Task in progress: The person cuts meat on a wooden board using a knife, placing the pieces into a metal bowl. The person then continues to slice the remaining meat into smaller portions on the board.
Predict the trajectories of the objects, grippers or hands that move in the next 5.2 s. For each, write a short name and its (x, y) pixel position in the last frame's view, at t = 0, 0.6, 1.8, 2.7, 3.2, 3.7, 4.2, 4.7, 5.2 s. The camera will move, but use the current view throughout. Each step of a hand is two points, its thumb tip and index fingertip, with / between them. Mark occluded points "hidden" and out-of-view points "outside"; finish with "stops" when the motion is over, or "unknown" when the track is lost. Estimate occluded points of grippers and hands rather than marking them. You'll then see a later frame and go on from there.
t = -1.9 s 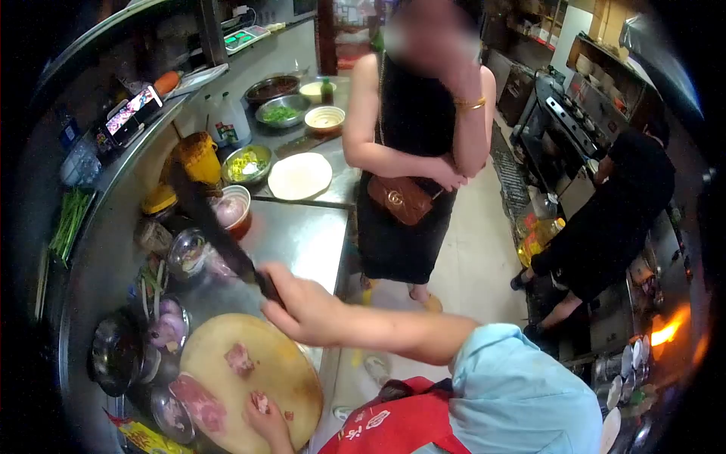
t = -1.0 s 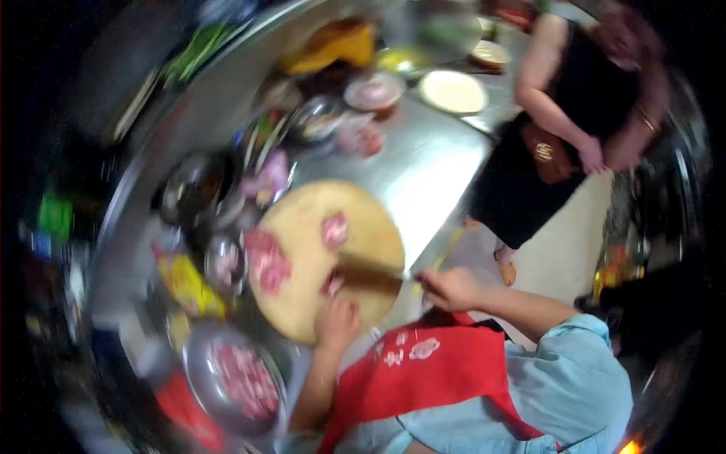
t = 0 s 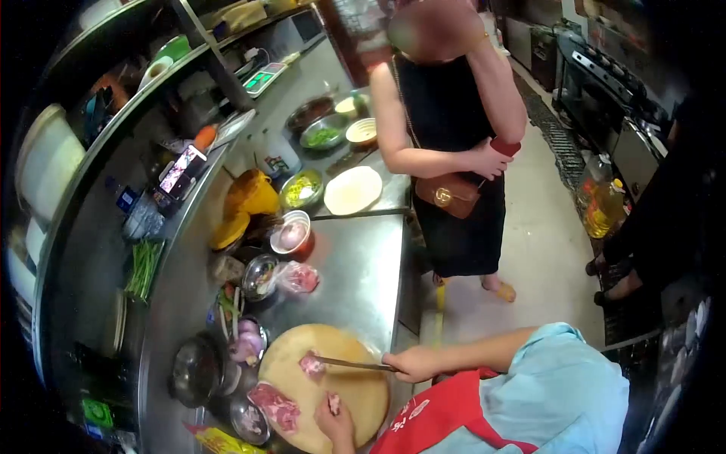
cleaver: (354, 364) (353, 374) (316, 402) (330, 399) (350, 395) (330, 345) (299, 380) (327, 307) (331, 312)
small piece of raw meat: (334, 403) (332, 401) (331, 407) (329, 407) (333, 413) (322, 410) (307, 405) hidden hidden
left hand: (342, 403)/(330, 395) (339, 398)/(325, 395) (336, 407)/(329, 408) (335, 409)/(329, 412) (338, 412)/(326, 410) (357, 386)/(337, 375) (281, 402)/(280, 384) outside (338, 365)/(331, 358)
right hand: (398, 375)/(389, 364) (398, 377)/(389, 368) (353, 394)/(346, 387) (367, 393)/(362, 385) (381, 385)/(375, 377) (372, 353)/(365, 342) (331, 365)/(333, 366) (355, 311)/(356, 307) (369, 317)/(364, 309)

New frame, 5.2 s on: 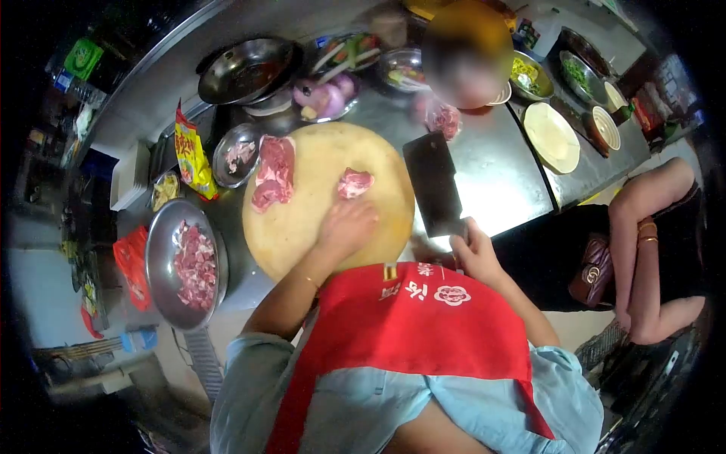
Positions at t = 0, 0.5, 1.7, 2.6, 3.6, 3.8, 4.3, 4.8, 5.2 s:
cleaver: (434, 187) (414, 191) (418, 190) (421, 192) (390, 208) (341, 232) (322, 241) (310, 226) (318, 247)
chunk of raw meat: (355, 183) (344, 173) (341, 182) (306, 199) (321, 212) (317, 221) (317, 221) (316, 209) (316, 209)
left hand: (371, 224)/(374, 211) (346, 200)/(342, 192) (345, 186)/(340, 174) (293, 181)/(301, 188) (312, 233)/(311, 217) (310, 239)/(305, 226) (303, 243)/(297, 233) (296, 249)/(291, 242) (295, 248)/(291, 243)
right hand: (451, 240)/(456, 226) (440, 231)/(439, 224) (440, 236)/(450, 227) (437, 240)/(449, 232) (407, 262)/(421, 249) (379, 278)/(390, 264) (372, 272)/(374, 258) (351, 246)/(352, 234) (366, 279)/(367, 267)

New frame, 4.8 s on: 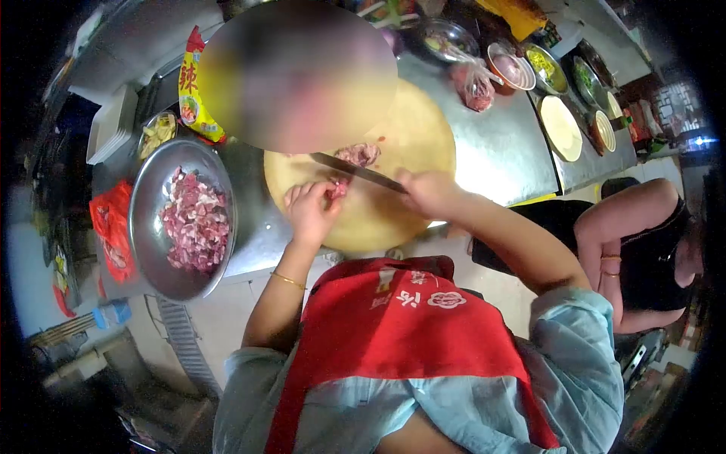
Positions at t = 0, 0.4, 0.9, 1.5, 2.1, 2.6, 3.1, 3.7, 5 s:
cleaver: (361, 173) (376, 195) (328, 172) (400, 198) (385, 220) (388, 204) (337, 185) (404, 196) (428, 191)
left hand: (337, 199)/(333, 190) (336, 197)/(332, 191) (334, 199)/(327, 189) (348, 211)/(349, 204) (338, 214)/(340, 207) (341, 206)/(341, 202) (348, 205)/(345, 200) (333, 197)/(324, 195) (361, 183)/(356, 180)
right hand: (407, 197)/(408, 185) (431, 231)/(431, 219) (377, 205)/(378, 190) (437, 243)/(444, 229) (433, 253)/(431, 239) (430, 237)/(432, 222) (382, 211)/(378, 202) (438, 238)/(445, 223) (452, 249)/(457, 233)

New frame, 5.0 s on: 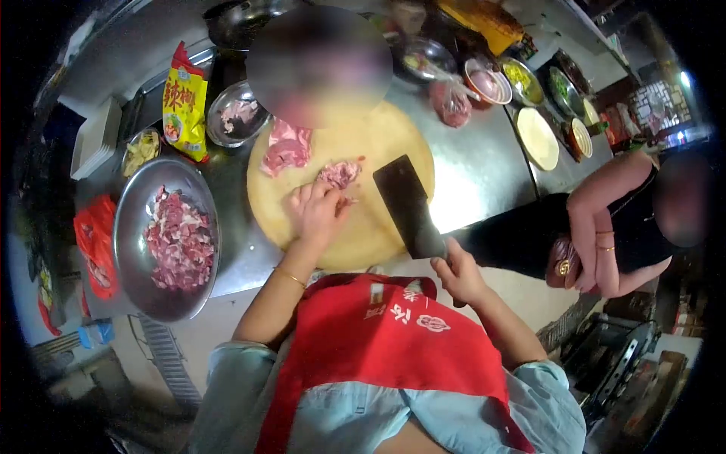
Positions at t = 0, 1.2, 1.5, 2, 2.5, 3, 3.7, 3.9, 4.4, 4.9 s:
cleaver: (408, 208) (392, 193) (388, 193) (350, 218) (322, 197) (338, 216) (372, 188) (369, 196) (354, 201) (303, 186)
chunk of raw meat: (338, 174) (312, 161) (325, 212) (328, 209) (325, 211) (317, 212) stops
left hand: (343, 203)/(338, 199) (321, 167)/(321, 154) (330, 235)/(329, 218) (324, 229)/(330, 216) (325, 225)/(328, 222) (319, 230)/(319, 227) (321, 225)/(321, 218) (327, 227)/(320, 221) (317, 219)/(311, 211) (314, 219)/(313, 210)
right hand: (435, 263)/(438, 247) (417, 240)/(421, 224) (418, 242)/(422, 228) (403, 256)/(403, 244) (364, 229)/(366, 215) (389, 254)/(392, 239) (400, 237)/(408, 225) (398, 240)/(405, 230) (400, 248)/(404, 234) (352, 218)/(349, 204)

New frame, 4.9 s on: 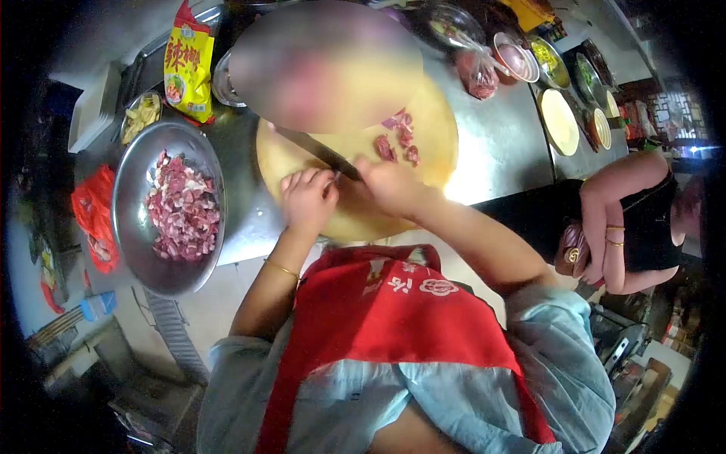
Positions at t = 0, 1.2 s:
cleaver: (320, 151) (356, 198)
chunk of raw meat: (334, 182) (320, 199)
left hand: (330, 186)/(329, 177) (322, 197)/(320, 196)
right hand: (373, 188)/(370, 173) (410, 232)/(413, 217)

